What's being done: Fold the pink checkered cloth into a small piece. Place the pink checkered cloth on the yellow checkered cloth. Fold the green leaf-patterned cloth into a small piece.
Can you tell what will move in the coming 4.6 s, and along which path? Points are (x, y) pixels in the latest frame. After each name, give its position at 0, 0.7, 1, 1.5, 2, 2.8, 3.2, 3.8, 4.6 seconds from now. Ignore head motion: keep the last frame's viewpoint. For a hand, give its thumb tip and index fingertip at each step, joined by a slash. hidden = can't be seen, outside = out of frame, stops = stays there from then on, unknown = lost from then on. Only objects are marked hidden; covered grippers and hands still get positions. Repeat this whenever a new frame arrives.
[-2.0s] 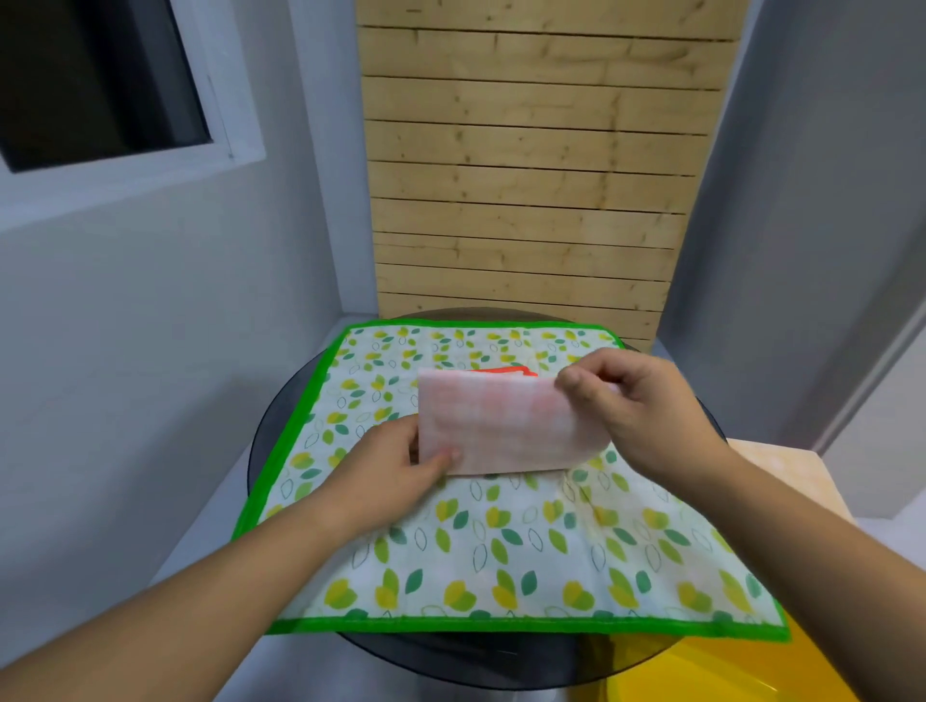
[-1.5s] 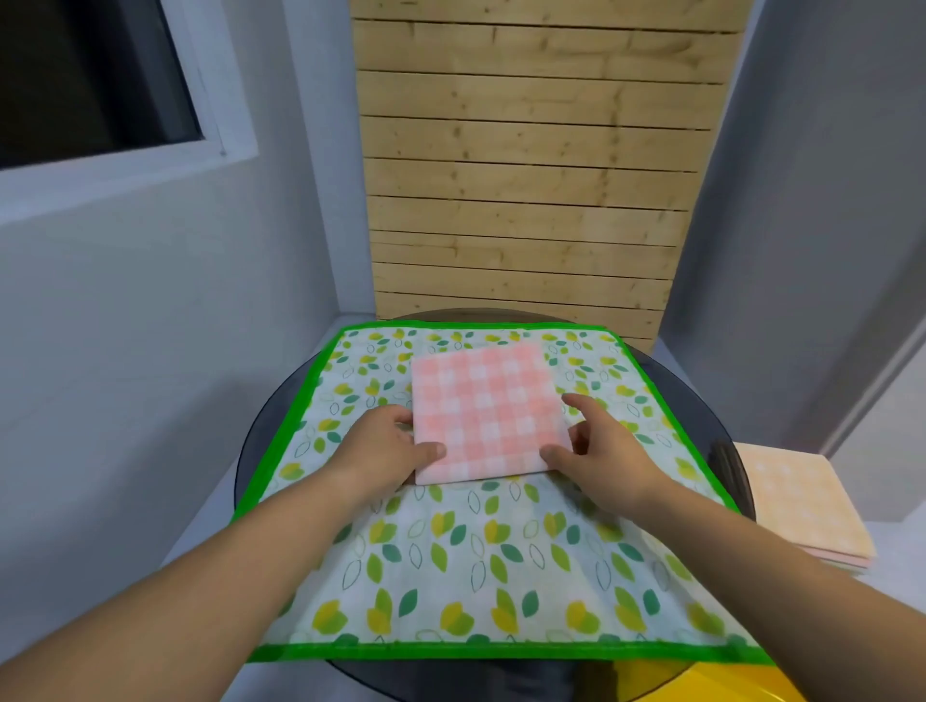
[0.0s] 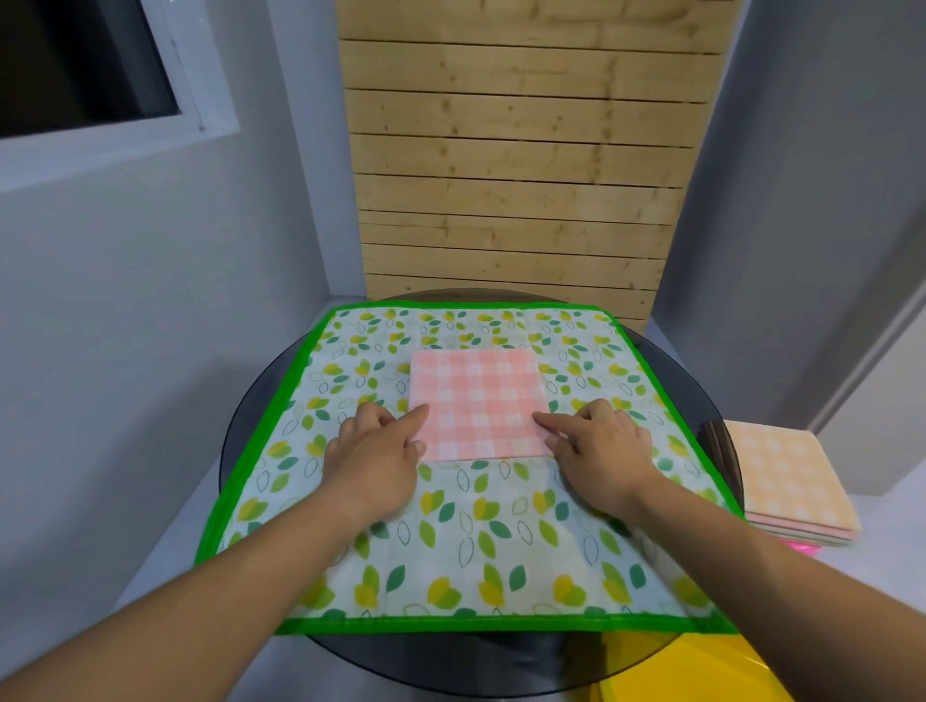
pink checkered cloth: (477, 402) (480, 400) (513, 382) (844, 425) (872, 473) (775, 463) (780, 466) (792, 460) (792, 460)
green leaf-patterned cloth: (477, 475) (477, 475) (477, 475) (477, 475) (477, 475) (477, 475) (477, 475) (477, 475) (484, 434)
left hand: (415, 430)/(423, 393) (431, 401)/(422, 387) (461, 387)/(439, 346) (778, 427)/(783, 393) (840, 470)/(806, 438) (760, 466)/(731, 446) (769, 467)/(711, 438) (861, 441)/(814, 407) (453, 642)/(462, 560)
right hand: (551, 424)/(534, 403) (533, 389)/(547, 376) (574, 394)/(586, 359) outside outside (833, 472)/(831, 465) (846, 473)/(860, 470) outside (501, 634)/(505, 584)

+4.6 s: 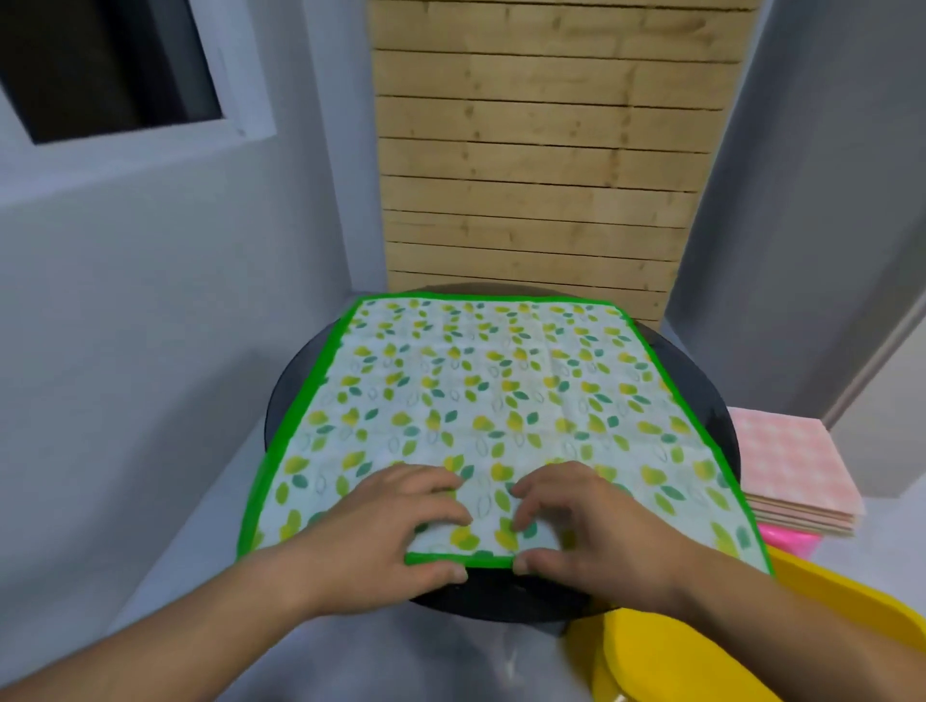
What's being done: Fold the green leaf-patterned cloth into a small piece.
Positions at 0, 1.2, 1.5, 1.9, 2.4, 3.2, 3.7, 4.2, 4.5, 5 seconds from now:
green leaf-patterned cloth: (499, 405) (500, 407) (497, 388) (506, 396) (503, 402) (501, 398) (510, 385) (510, 379) (515, 377) (502, 377)
left hand: (470, 572)/(478, 512) (463, 541)/(460, 534) (462, 477)/(463, 483) (459, 335)/(457, 342) (463, 334)/(459, 346) (462, 340)/(465, 345) (478, 402)/(476, 376) (368, 398)/(371, 368) (350, 413)/(370, 355) (470, 394)/(460, 362)
right hand: (511, 569)/(515, 530) (514, 526)/(521, 533) (523, 473)/(533, 482) (540, 334)/(551, 339) (526, 335)/(538, 346) (491, 398)/(510, 376) (485, 407)/(513, 374) (483, 410)/(513, 377) (481, 412)/(513, 378) (492, 414)/(514, 376)

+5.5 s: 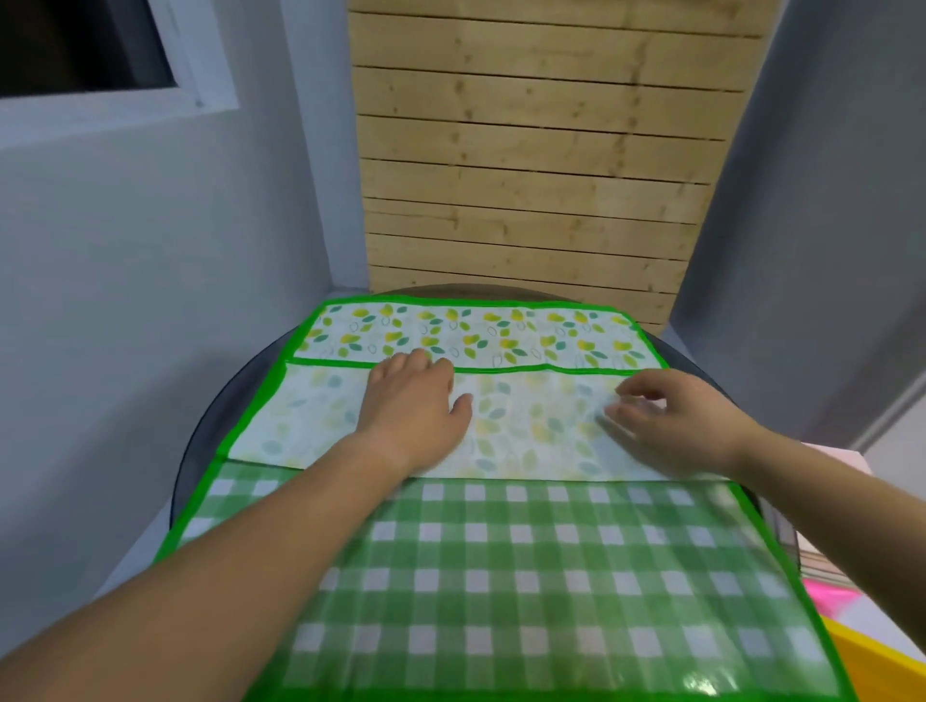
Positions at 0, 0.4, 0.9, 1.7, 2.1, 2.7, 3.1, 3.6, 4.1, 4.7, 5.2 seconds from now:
green leaf-patterned cloth: (492, 388) (486, 389) (475, 389) (484, 384) (504, 381) (490, 418) (491, 427) (491, 430) (490, 436) (498, 438) (487, 440)
left hand: (470, 391)/(449, 387) (471, 381)/(465, 353) (470, 381)/(465, 352) (470, 380)/(464, 349) (495, 389)/(474, 388) (472, 471)/(477, 399) (465, 479)/(484, 427) (467, 486)/(483, 436) (461, 431)/(469, 406) (476, 410)/(447, 365) (365, 395)/(313, 362)
right hand: (602, 407)/(612, 401) (530, 309)/(529, 312) (496, 308)/(509, 308) (499, 272)/(508, 282) (512, 269)/(522, 275) (523, 461)/(522, 466) (529, 486)/(526, 489) (527, 483)/(526, 489) (507, 427)/(517, 375) (524, 420)/(527, 371) (514, 424)/(513, 381)

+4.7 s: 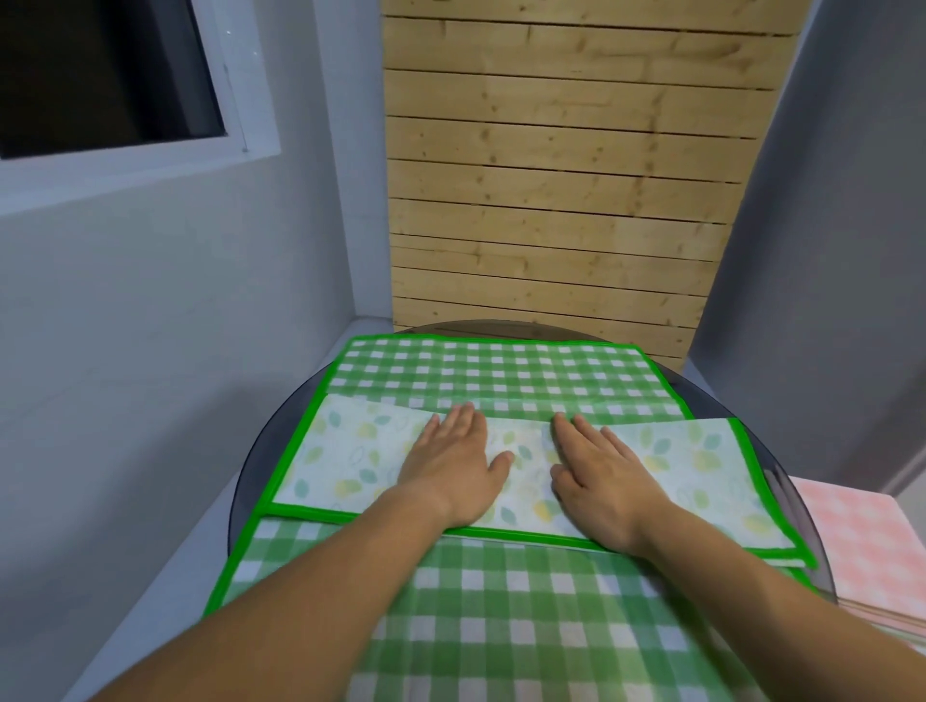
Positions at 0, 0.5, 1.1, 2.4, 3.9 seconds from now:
green leaf-patterned cloth: (528, 475) (518, 477) (522, 469) (530, 501) (530, 545)
left hand: (507, 447)/(478, 402) (402, 430)/(351, 396) (520, 462)/(503, 415) (478, 455)/(460, 439) (522, 679)/(537, 567)
right hand: (555, 458)/(556, 409) (545, 461)/(542, 419) (539, 460)/(541, 416) (551, 513)/(548, 484) outside/(561, 632)

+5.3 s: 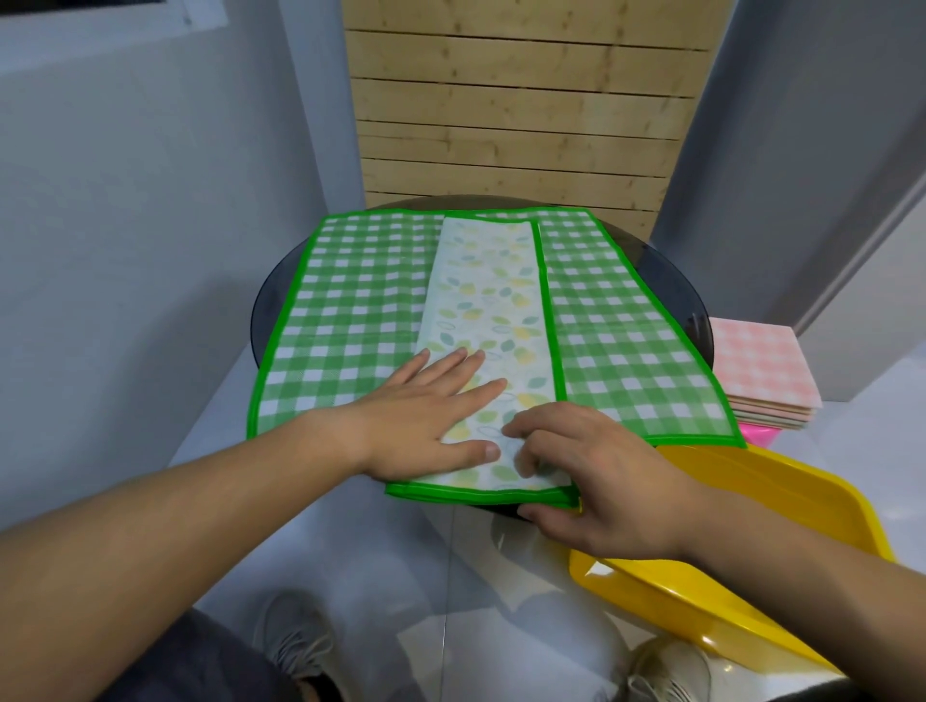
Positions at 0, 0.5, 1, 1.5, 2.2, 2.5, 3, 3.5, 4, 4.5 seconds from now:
green leaf-patterned cloth: (489, 336) (488, 297) (491, 285) (505, 300) (492, 296) (495, 297) (498, 300) (497, 296) (495, 291) (490, 280)
left hand: (493, 447)/(505, 377) (384, 261)/(453, 316) (442, 322)/(439, 331) (471, 349)/(439, 279) (498, 364)/(468, 317) (491, 370)/(470, 318) (465, 373)/(471, 329) (484, 394)/(485, 329) (488, 395)/(478, 315) (469, 342)/(466, 298)
right hand: (524, 513)/(532, 474) (547, 322)/(547, 333) (532, 250)/(557, 250) (544, 335)/(577, 261) (502, 362)/(535, 320) (527, 364)/(552, 321) (576, 359)/(578, 317) (533, 388)/(533, 354) (537, 356)/(538, 357) (552, 262)/(547, 282)

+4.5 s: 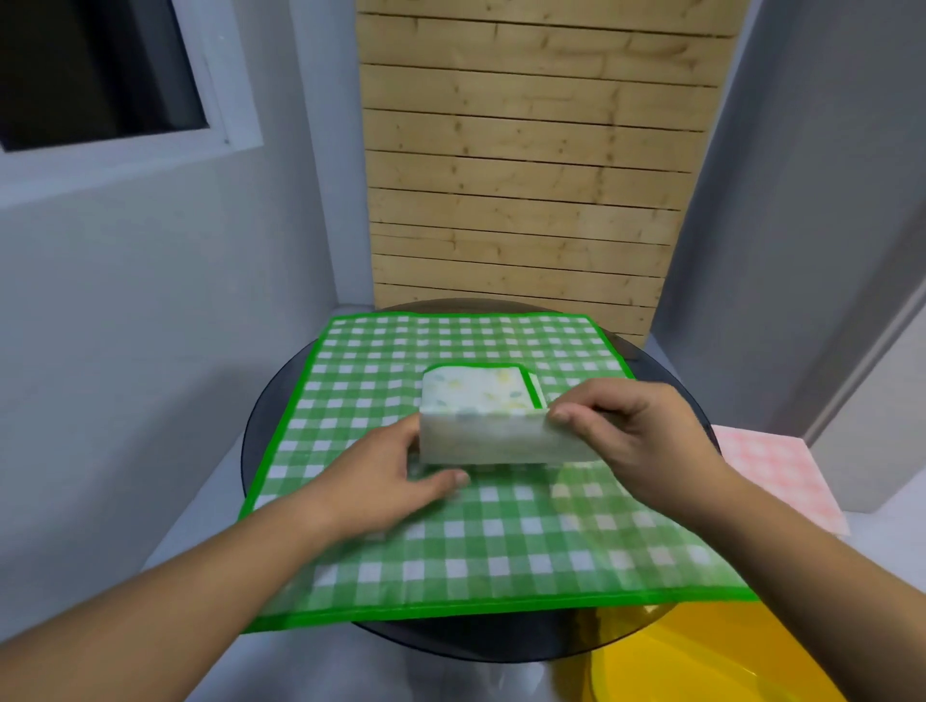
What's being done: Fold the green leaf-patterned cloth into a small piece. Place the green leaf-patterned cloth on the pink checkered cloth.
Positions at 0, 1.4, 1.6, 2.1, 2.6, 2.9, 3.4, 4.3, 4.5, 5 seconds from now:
green leaf-patterned cloth: (489, 415) (495, 409) (497, 413) (499, 419) (500, 416) (501, 413) (509, 416) outside (912, 513) (793, 466)
left hand: (467, 476)/(465, 426) (492, 442)/(455, 402) (483, 441)/(458, 402) (442, 443)/(450, 405) (446, 401)/(431, 376) (448, 402)/(434, 399) (463, 411)/(448, 398) (858, 480)/(873, 467) (854, 500)/(849, 480) (770, 463)/(743, 439)
right hand: (553, 408)/(548, 426) (501, 442)/(532, 421) (514, 443)/(535, 414) (563, 450)/(549, 424) (569, 406)/(564, 395) (555, 400)/(561, 390) (566, 416)/(566, 393) outside outside (850, 471)/(843, 462)

